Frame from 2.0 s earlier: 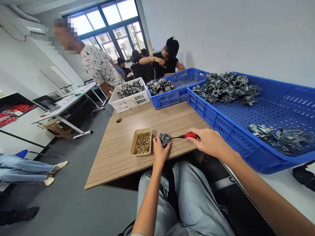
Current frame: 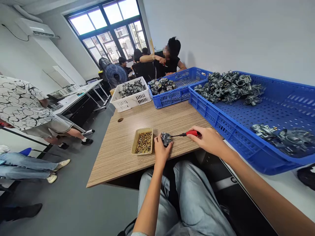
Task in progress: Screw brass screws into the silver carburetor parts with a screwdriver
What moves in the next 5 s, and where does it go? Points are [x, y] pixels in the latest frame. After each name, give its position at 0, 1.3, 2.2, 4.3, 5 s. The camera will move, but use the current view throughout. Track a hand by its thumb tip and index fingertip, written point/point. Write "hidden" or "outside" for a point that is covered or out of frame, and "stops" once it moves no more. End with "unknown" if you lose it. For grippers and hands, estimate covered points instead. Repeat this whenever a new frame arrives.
red-handled screwdriver: [187, 134] [188, 134] [187, 134] [270, 144] [182, 128]
right hand: [189, 134]/[190, 136] [189, 134]/[190, 134] [190, 136]/[190, 133] [246, 146]/[230, 149] [180, 130]/[183, 129]

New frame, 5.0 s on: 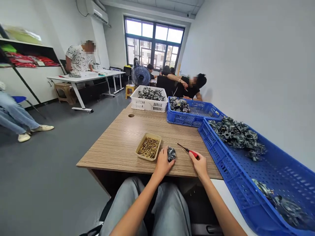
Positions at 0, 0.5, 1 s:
red-handled screwdriver: [190, 151] [170, 144] [170, 144]
right hand: [189, 152]/[189, 152] [170, 149]/[169, 145] [170, 155]/[165, 148]

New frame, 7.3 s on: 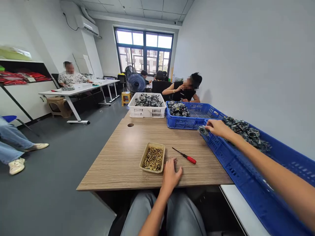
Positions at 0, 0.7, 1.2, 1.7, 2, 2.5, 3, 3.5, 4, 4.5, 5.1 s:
silver carburetor part: [203, 131] [179, 162] stops
left hand: [179, 167]/[177, 159] [186, 170]/[174, 153] [184, 168]/[174, 153] [168, 161]/[170, 154] [150, 150]/[150, 147] [152, 150]/[154, 149] [154, 152]/[158, 149] [152, 154]/[157, 153] [149, 154]/[153, 155] [146, 155]/[151, 156] [146, 157]/[152, 157]
right hand: [204, 126]/[206, 126] [176, 157]/[181, 161] [194, 159]/[194, 156] stops

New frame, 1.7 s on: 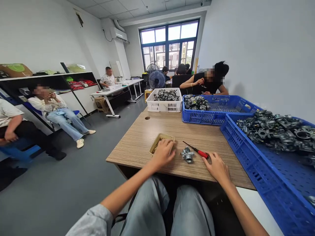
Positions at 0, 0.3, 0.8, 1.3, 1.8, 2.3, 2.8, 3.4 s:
left hand: [175, 151]/[178, 145] [160, 139]/[161, 137] [163, 140]/[165, 140] [165, 142]/[170, 140] [163, 144]/[168, 144] [160, 143]/[164, 145] [157, 144]/[161, 145] [156, 145]/[162, 146]

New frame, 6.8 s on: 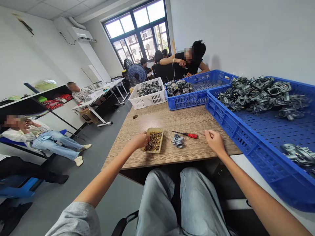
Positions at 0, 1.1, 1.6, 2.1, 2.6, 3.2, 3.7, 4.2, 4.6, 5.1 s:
left hand: [145, 140]/[149, 142] [153, 143]/[155, 144] [150, 133]/[152, 131] [155, 145]/[157, 146] [155, 146]/[156, 146] [154, 145]/[155, 145] [150, 138]/[151, 137] [153, 129]/[155, 130] [153, 133]/[156, 134] [153, 135]/[156, 136]

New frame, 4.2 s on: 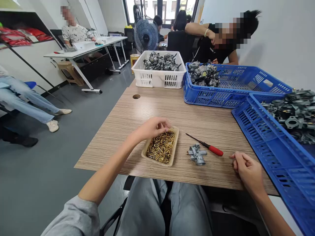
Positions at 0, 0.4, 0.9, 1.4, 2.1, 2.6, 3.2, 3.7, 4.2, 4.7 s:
left hand: [167, 129]/[169, 130] [167, 135]/[169, 136] [168, 139]/[170, 141] [166, 160]/[168, 161] [166, 156]/[166, 161] [164, 158]/[166, 167] [168, 149]/[171, 151] [198, 149]/[199, 152] [201, 150]/[202, 154] [208, 157]/[199, 147]

